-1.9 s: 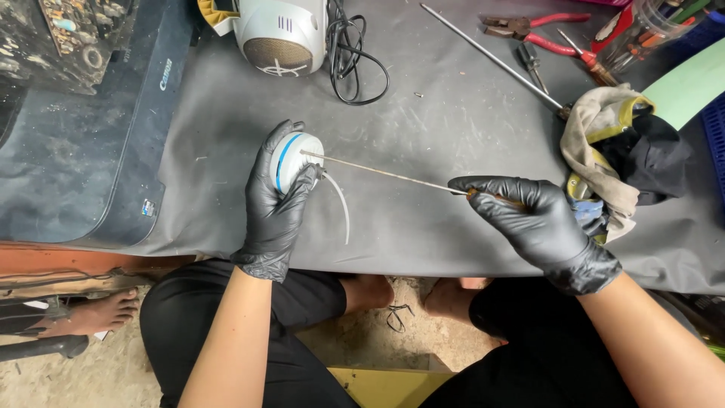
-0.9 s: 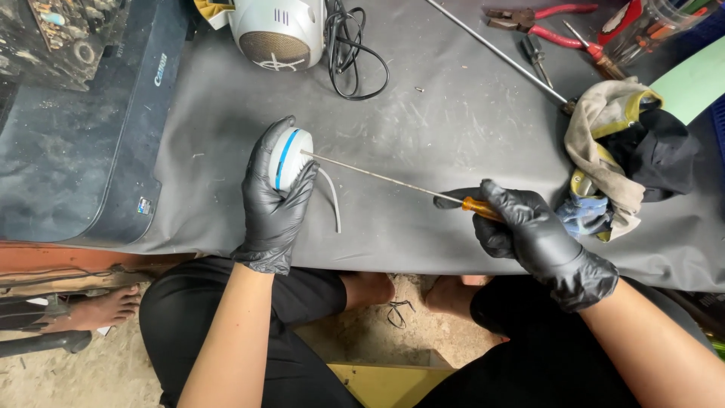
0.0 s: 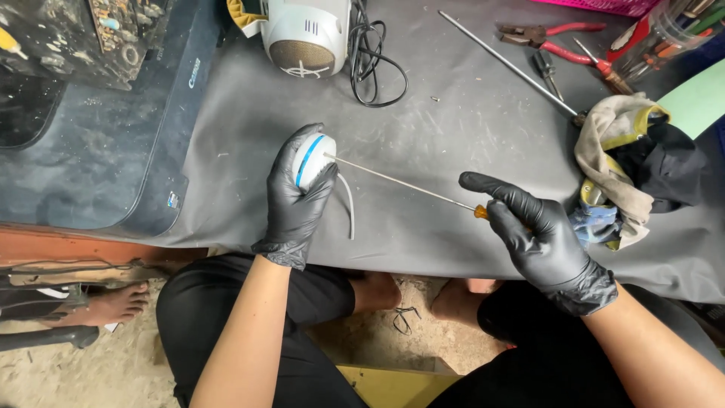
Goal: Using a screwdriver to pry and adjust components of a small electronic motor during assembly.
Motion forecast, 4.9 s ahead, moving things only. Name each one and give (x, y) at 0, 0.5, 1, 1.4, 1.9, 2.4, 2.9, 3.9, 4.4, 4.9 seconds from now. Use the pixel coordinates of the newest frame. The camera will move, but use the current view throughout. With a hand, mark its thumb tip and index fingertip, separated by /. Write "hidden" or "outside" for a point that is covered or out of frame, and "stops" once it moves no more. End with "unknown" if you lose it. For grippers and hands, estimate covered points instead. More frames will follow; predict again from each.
round white motor with blue band: (314, 161) (318, 158) (358, 172) (366, 179) (357, 184) (357, 181) (347, 174) (344, 174) (335, 169) (330, 167)
long orange-handled screwdriver: (446, 201) (454, 190) (508, 182) (516, 180) (530, 152) (507, 183) (493, 199) (479, 222) (464, 204) (457, 196)
left hand: (334, 161)/(317, 130) (336, 162)/(316, 127) (367, 182)/(355, 136) (363, 185)/(361, 140) (337, 181)/(360, 144) (342, 180)/(356, 141) (338, 179)/(346, 136) (339, 178)/(345, 138) (330, 173)/(331, 133) (327, 172)/(327, 133)
right hand: (493, 203)/(466, 183) (502, 196)/(483, 169) (579, 159)/(567, 144) (588, 170)/(592, 158) (614, 151)/(615, 153) (588, 174)/(582, 181) (553, 216)/(551, 201) (515, 262)/(525, 248) (513, 234)/(503, 203) (526, 192)/(487, 216)

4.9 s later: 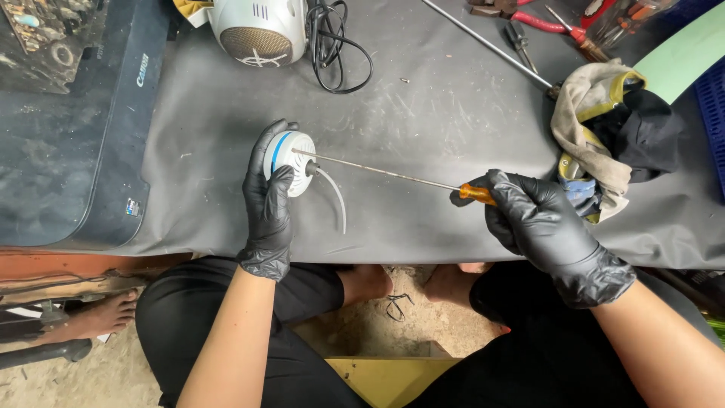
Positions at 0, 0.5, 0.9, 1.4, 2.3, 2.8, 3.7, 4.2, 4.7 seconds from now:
round white motor with blue band: (290, 162) (313, 167) (324, 182) (327, 179) (306, 168) (299, 165) (295, 170) stops
long orange-handled screwdriver: (427, 181) (471, 153) (483, 148) (468, 185) (437, 198) (431, 195) (425, 198) (428, 199) (422, 208)
left hand: (286, 167)/(284, 126) (289, 162)/(297, 126) (280, 153)/(330, 135) (291, 152)/(337, 138) (297, 166)/(307, 134) (295, 158)/(297, 120) (285, 153)/(291, 123) (287, 158)/(296, 133) (291, 158)/(296, 123)
right hand: (495, 173)/(459, 200) (522, 162)/(521, 145) (560, 143)/(539, 140) (532, 180)/(539, 176) (481, 215)/(465, 212) (484, 201)/(473, 201) (476, 194)/(462, 197) (462, 195)/(453, 212) (461, 211)/(474, 242)

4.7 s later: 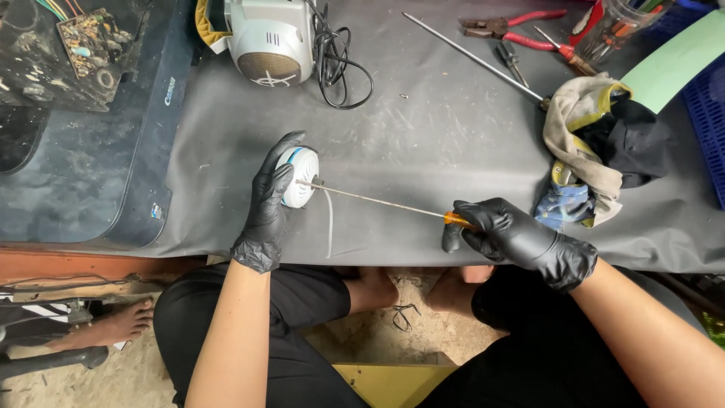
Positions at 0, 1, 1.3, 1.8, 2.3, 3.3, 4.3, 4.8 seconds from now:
round white motor with blue band: (298, 176) (295, 175) (296, 174) (297, 171) (298, 174) (329, 197) (340, 201) (336, 196)
long orange-handled screwdriver: (416, 210) (417, 197) (417, 196) (418, 189) (423, 185) (502, 145) (477, 230) (455, 240)
left hand: (295, 163)/(300, 133) (289, 160)/(293, 134) (292, 160)/(293, 135) (287, 153)/(289, 130) (286, 163)/(298, 138) (302, 163)/(350, 159) (334, 155)/(356, 163) (319, 168)/(348, 165)
right hand: (452, 211)/(465, 240) (451, 192)/(438, 195) (450, 206)/(442, 194) (462, 186)/(463, 167) (466, 193)/(476, 165) (588, 120)/(571, 125) (537, 259)/(523, 224) (486, 280)/(494, 259)

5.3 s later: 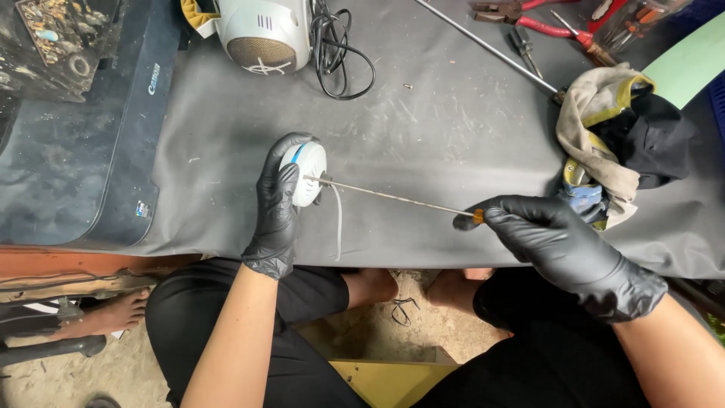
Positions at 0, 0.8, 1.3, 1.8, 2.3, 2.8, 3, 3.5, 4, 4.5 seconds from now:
round white motor with blue band: (305, 172) (294, 168) (292, 171) (282, 161) (290, 165) (289, 165) (289, 163) (311, 179) (335, 191) (351, 202)
long orange-handled screwdriver: (442, 209) (405, 224) (414, 215) (411, 201) (411, 214) (425, 189) (423, 196) (454, 127) (418, 134) (427, 135)
left hand: (295, 167)/(307, 142) (286, 156)/(294, 136) (293, 165)/(301, 142) (272, 154)/(263, 116) (277, 154)/(280, 126) (269, 163)/(282, 127) (269, 161)/(279, 125) (263, 155)/(301, 133) (301, 169)/(324, 143) (323, 187)/(355, 155)
right hand: (487, 213)/(464, 221) (434, 231)/(425, 246) (454, 227)/(442, 211) (452, 199)/(438, 211) (449, 235)/(438, 218) (468, 202)/(466, 184) (471, 198)/(447, 180) (481, 144)/(471, 128) (438, 166)/(435, 111) (387, 212)/(383, 202)

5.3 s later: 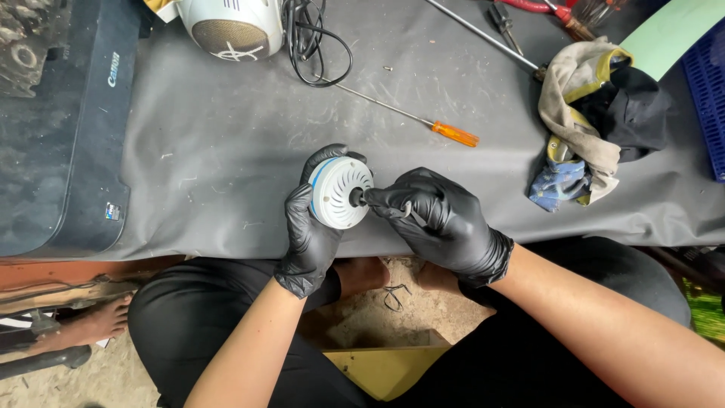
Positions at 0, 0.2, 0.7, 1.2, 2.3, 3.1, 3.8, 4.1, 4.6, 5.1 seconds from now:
round white motor with blue band: (341, 193) (336, 192) (352, 192) (354, 194) (350, 201) (318, 174) (272, 152) stops
long orange-handled screwdriver: (412, 117) (412, 117) (412, 117) (412, 117) (412, 117) (415, 114) (440, 149) (433, 154) (431, 170) (425, 180)
left hand: (309, 180)/(337, 148) (305, 179)/(318, 145) (331, 179)/(352, 146) (329, 205)/(339, 148) (329, 188)/(356, 152) (292, 157)/(303, 134) (234, 142)/(261, 102) (242, 141)/(269, 103) (252, 146)/(266, 104) (252, 147)/(259, 106)
right hand: (369, 208)/(377, 214) (365, 217)/(374, 220) (370, 202)/(379, 197) (377, 205)/(378, 198) (384, 213)/(377, 201) (444, 134)/(443, 118) (507, 150)/(507, 133) (500, 160)/(503, 142) (485, 180)/(499, 171) (480, 206)/(483, 188)

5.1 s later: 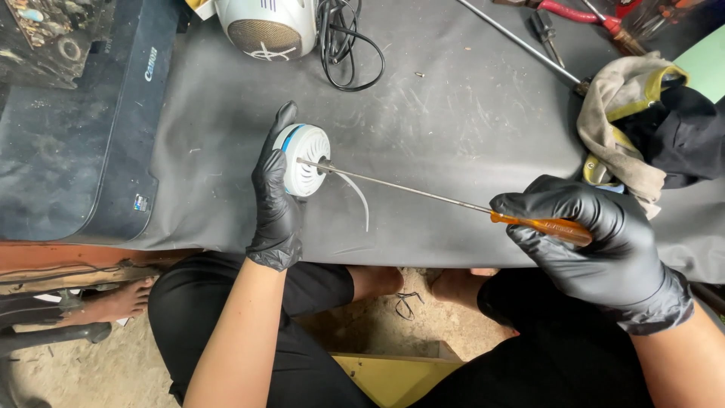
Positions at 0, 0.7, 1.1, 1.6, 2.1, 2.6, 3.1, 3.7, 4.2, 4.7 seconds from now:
round white motor with blue band: (302, 160) (342, 107) (405, 44) (432, 39) (429, 65) (421, 56) (422, 61) (423, 45) (410, 34) (449, 101)
long orange-handled screwdriver: (453, 202) (504, 149) (533, 119) (531, 142) (542, 141) (563, 123) (558, 131) (575, 113) (585, 88) (599, 76)
left hand: (279, 153)/(288, 111) (327, 93)/(339, 57) (399, 31)/(413, 7) (452, 66)/(435, 8) (457, 90)/(445, 24) (443, 100)/(435, 25) (438, 100)/(431, 26) (439, 87)/(432, 15) (409, 47)/outside (471, 124)/(488, 76)
right hand: (509, 233)/(514, 214) (557, 178)/(564, 135) (578, 150)/(561, 136) (577, 156)/(557, 152) (585, 162)/(579, 148) (609, 145)/(604, 125) (614, 151)/(598, 116) (619, 139)/(624, 120) (633, 114)/(624, 107) (647, 106)/(637, 101)

